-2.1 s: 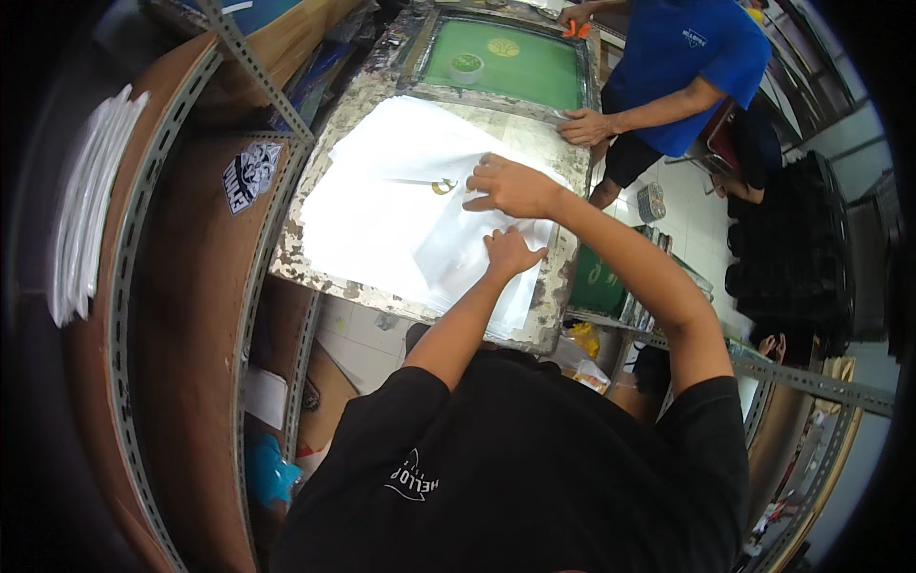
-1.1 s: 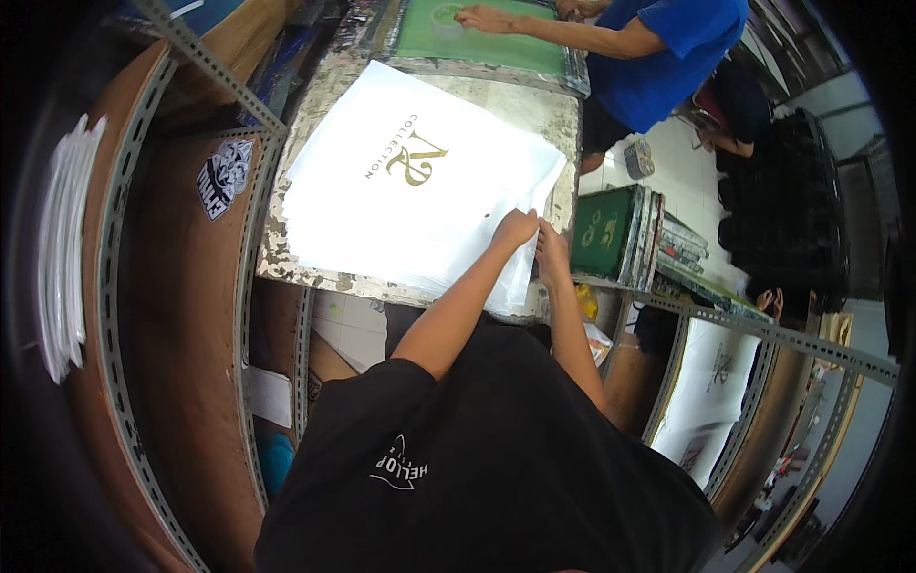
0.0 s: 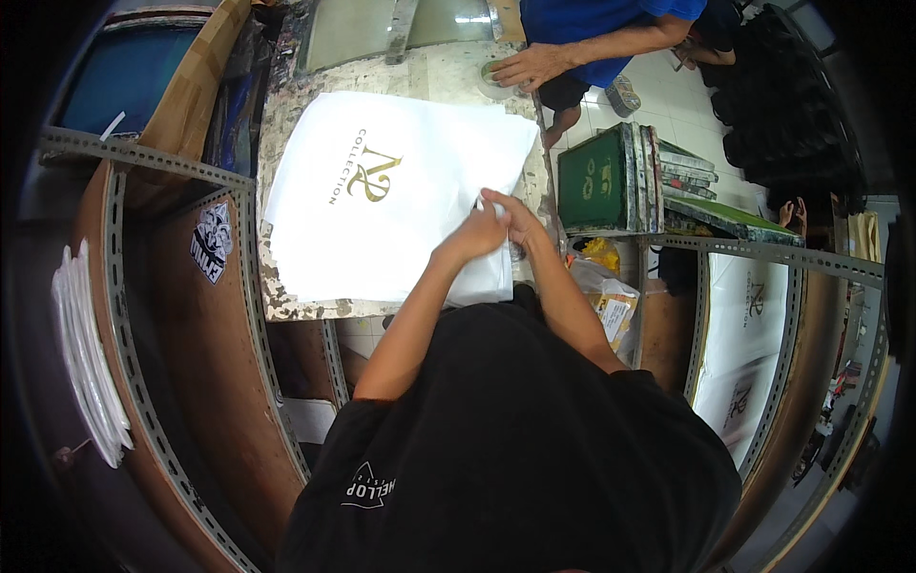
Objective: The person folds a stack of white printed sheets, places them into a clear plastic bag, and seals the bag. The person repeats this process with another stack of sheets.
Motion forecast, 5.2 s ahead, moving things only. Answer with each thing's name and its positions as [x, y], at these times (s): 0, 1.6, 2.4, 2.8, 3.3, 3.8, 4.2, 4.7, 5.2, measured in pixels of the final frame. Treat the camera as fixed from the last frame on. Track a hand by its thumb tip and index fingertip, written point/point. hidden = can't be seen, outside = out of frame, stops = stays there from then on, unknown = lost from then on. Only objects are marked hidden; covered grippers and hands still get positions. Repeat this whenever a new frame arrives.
stack of white plastic bags with gold logo: [396, 196] [395, 197] [389, 195] [390, 195] [407, 190] [411, 202] [400, 190] [374, 148] [383, 193]
left hand: [508, 214]/[485, 204] [449, 169]/[433, 164] [515, 218]/[475, 193] [507, 241]/[492, 200] [321, 191]/[289, 174] [321, 199]/[325, 204] [315, 200]/[310, 194] [271, 206]/[262, 199] [286, 177]/[284, 175]
right hand: [482, 191]/[471, 196] [501, 180]/[482, 183] [505, 186]/[486, 188] [493, 189]/[486, 196] [495, 190]/[487, 197] [513, 183]/[512, 189] [498, 169]/[498, 179] [532, 171]/[534, 153] [489, 118]/[498, 131]

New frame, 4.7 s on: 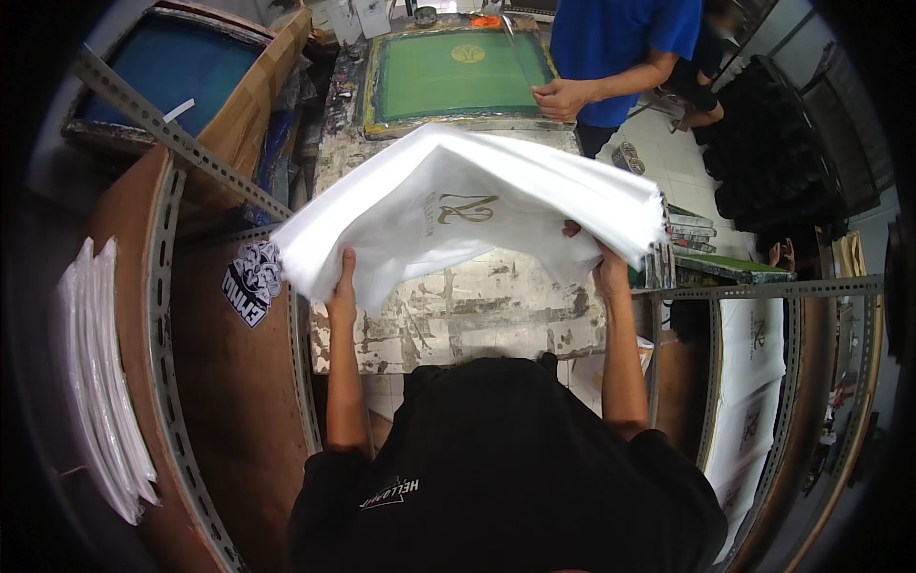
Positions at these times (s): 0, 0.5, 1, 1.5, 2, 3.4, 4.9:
stack of white plastic bags with gold logo: [462, 208] [464, 252] [471, 268] [497, 259] [519, 255] [515, 224] [524, 220]
left hand: [350, 251]/[334, 243] [360, 224]/[348, 222] [370, 284]/[360, 276] [476, 253]/[444, 236] [504, 254]/[475, 242] [487, 292]/[425, 217] [471, 218]/[461, 221]
right hand: [594, 239]/[593, 223] [567, 191]/[571, 203] [561, 235]/[554, 239] [551, 228]/[543, 235] [554, 216]/[529, 223] [498, 302]/[516, 255] [490, 293]/[508, 257]

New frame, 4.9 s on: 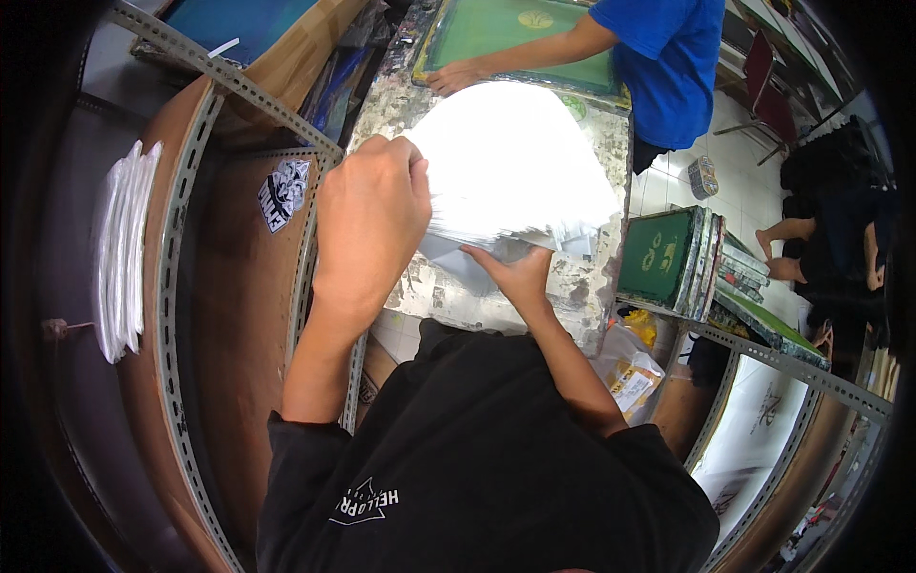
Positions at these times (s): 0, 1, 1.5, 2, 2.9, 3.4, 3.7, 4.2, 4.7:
stack of white plastic bags with gold logo: [504, 183] [505, 179] [503, 178] [516, 179] [507, 171] [500, 162] [488, 195] [501, 235] [479, 229]
left hand: [416, 165]/[407, 166] [475, 71]/[489, 35] [441, 112]/[439, 102] [458, 149]/[454, 123] [412, 143]/[403, 76] [453, 204]/[438, 191] [426, 176]/[421, 169] [535, 235]/[542, 197] [369, 190]/[366, 199]
right hand: [465, 252]/[500, 222] [473, 242]/[518, 210] [465, 242]/[507, 213] [465, 237]/[507, 215] [473, 232]/[516, 205] [533, 210]/[535, 203] [561, 180]/[559, 173] [572, 214]/[572, 209] [570, 212]/[572, 209]

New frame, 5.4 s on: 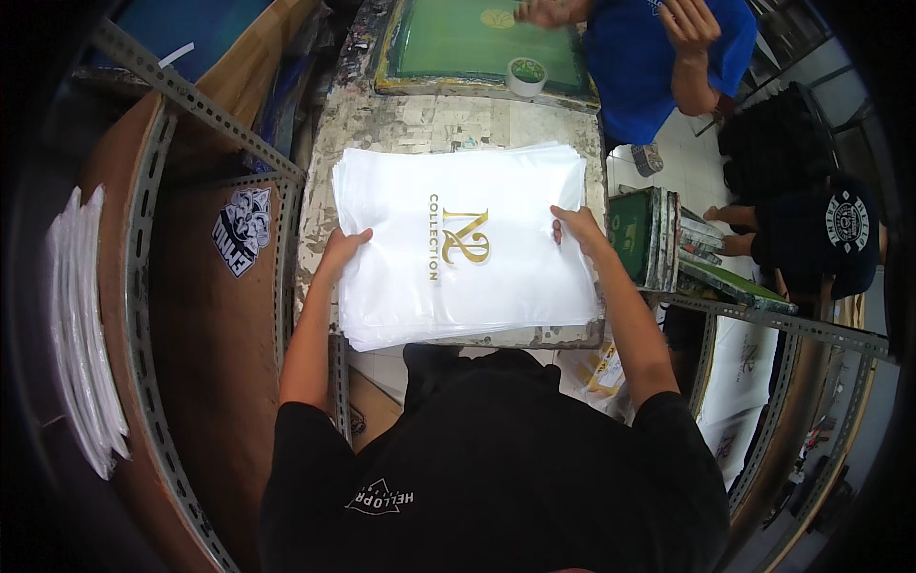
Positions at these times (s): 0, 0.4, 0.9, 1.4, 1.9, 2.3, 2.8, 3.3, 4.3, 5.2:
stack of white plastic bags with gold logo: [462, 241] [459, 127] [461, 241] [465, 238] [457, 236] [452, 237] [449, 235] [492, 232] [506, 220] [493, 201]
left hand: [370, 230]/[360, 229] [319, 191]/[301, 179] [350, 253]/[369, 241] [367, 249]/[336, 239] [362, 249]/[345, 234] [352, 247]/[349, 239] [354, 253]/[360, 248] [441, 213]/[424, 207] [519, 229]/[455, 202] [518, 298]/[482, 233]
right hand: [552, 207]/[555, 216] [599, 171]/[595, 182] [574, 251]/[545, 239] [559, 245]/[589, 237] [546, 230]/[559, 215] [555, 223]/[548, 205] [550, 212]/[541, 216] [544, 215]/[537, 221] [510, 237]/[522, 208] [482, 292]/[501, 255]

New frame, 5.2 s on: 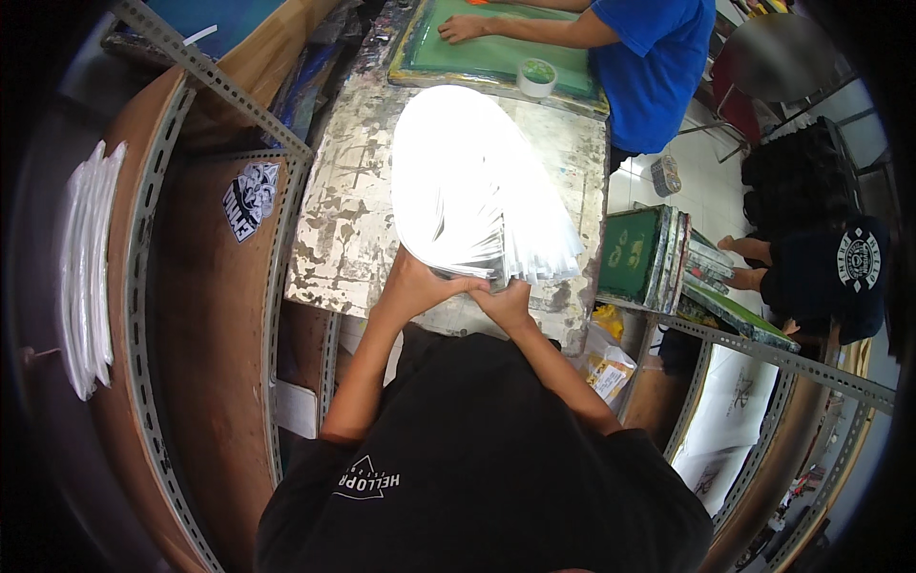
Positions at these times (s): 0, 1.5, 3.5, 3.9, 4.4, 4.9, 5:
stack of white plastic bags with gold logo: [475, 193] [491, 188] [504, 187] [498, 183] [498, 181] [487, 180] [476, 177]
left hand: [485, 291]/[457, 222] [496, 92]/[470, 18] [557, 214]/[479, 81] [553, 155]/[489, 18] [403, 104]/[377, 49] [470, 252]/[418, 229] [460, 234]/[417, 218]
right hand: [458, 284]/[482, 249] [464, 271]/[512, 228] [476, 273]/[514, 235] [476, 268]/[517, 224] [477, 262]/[531, 219] [508, 252]/[507, 234] [506, 246]/[498, 231]

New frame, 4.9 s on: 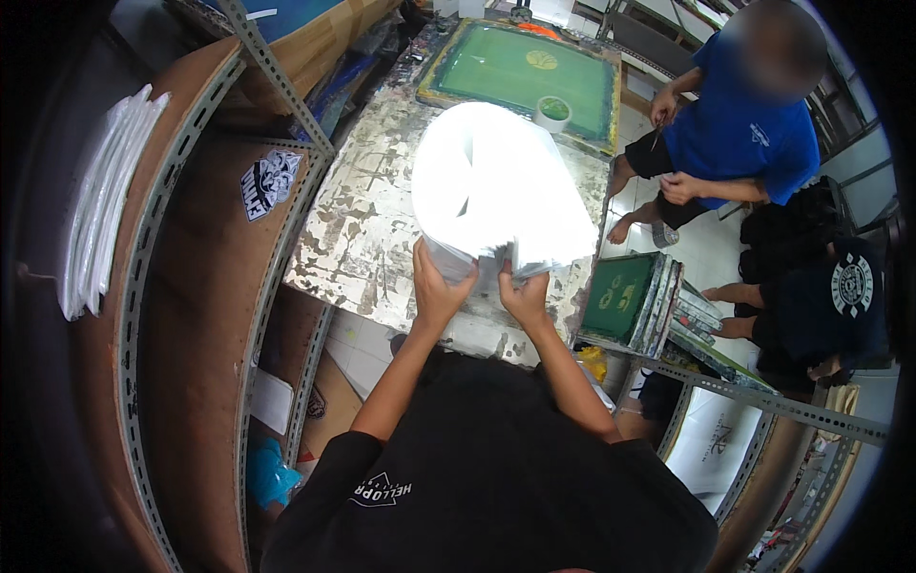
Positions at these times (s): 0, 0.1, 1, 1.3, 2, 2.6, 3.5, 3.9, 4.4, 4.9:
stack of white plastic bags with gold logo: [494, 198] [484, 194] [462, 247] [464, 249] [460, 249] [461, 220] [465, 203] [471, 242] [469, 235] [469, 235]
left hand: [468, 263]/[423, 233] [462, 243]/[424, 223] [463, 226]/[438, 188] [440, 231]/[450, 200] [384, 203]/[372, 208] [373, 188]/[365, 189] [367, 163]/[360, 163] [400, 193]/[392, 197] [398, 188]/[380, 184] [398, 184]/[400, 160]
right hand: [504, 268]/[505, 250] [503, 262]/[497, 247] [553, 256]/[552, 250] [554, 254]/[554, 246] [553, 247]/[554, 254] [561, 223]/[563, 226] [595, 209]/[593, 213] [581, 231]/[586, 238] [469, 243]/[475, 226] [467, 240]/[471, 223]

